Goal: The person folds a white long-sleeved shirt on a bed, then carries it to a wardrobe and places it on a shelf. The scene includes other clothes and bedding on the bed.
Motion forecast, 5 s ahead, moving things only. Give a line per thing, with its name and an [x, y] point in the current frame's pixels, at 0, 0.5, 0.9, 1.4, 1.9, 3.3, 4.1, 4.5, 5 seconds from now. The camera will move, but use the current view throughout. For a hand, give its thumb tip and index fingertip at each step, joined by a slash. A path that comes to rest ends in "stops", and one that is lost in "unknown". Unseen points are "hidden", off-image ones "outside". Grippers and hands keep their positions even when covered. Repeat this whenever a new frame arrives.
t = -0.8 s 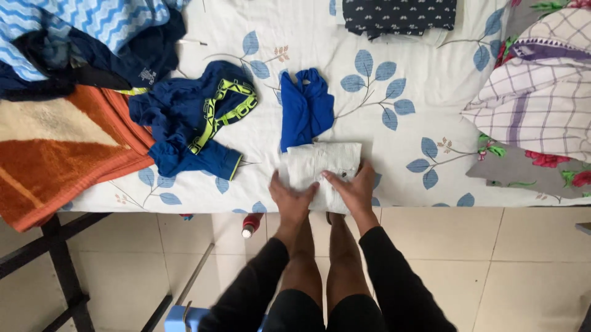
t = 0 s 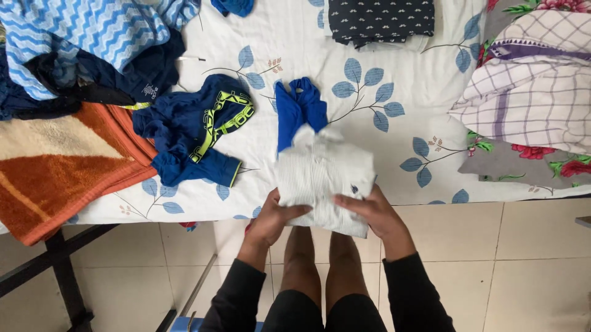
folded white shirt: [325, 183] [321, 153] [327, 167] [469, 298] outside outside outside outside outside
left hand: [315, 210]/[308, 187] [307, 165]/[297, 159] [318, 145]/[288, 140] outside/[485, 314] outside outside outside outside outside
right hand: [335, 202]/[338, 172] [328, 160]/[343, 154] [332, 172]/[341, 153] outside/[530, 323] outside outside outside outside outside

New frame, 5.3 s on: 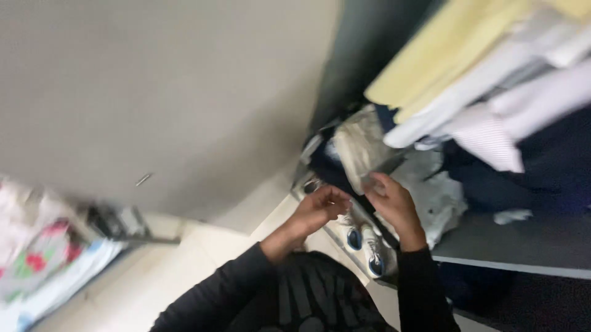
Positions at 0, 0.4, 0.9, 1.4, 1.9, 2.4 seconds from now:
left hand: [349, 207]/[348, 197] [101, 325]/[92, 308] outside outside outside outside
right hand: [363, 186]/[371, 172] outside/[70, 328] outside outside outside outside

